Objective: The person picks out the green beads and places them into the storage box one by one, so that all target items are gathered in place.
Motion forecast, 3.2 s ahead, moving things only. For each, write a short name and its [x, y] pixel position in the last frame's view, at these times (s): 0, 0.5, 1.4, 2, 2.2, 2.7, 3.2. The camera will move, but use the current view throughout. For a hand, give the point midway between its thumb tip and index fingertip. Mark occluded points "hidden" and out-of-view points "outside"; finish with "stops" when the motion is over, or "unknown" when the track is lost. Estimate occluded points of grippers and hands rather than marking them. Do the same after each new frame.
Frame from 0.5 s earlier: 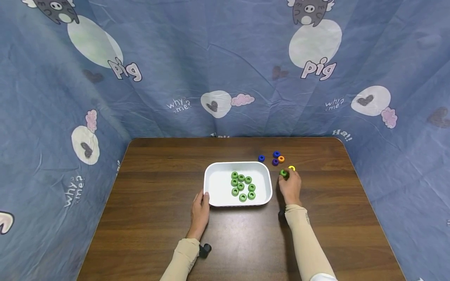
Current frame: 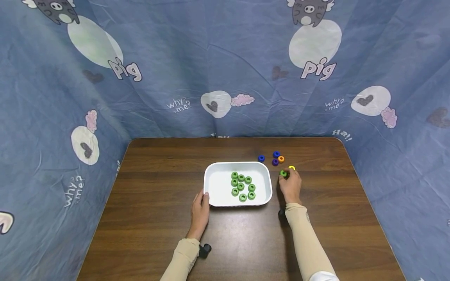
green bead: [283, 173] [283, 174] [283, 174] [277, 162] [271, 161] [253, 172] [249, 180]
right hand: [275, 172] [275, 173] [274, 173] [268, 160] [263, 160] [245, 171] [240, 181]

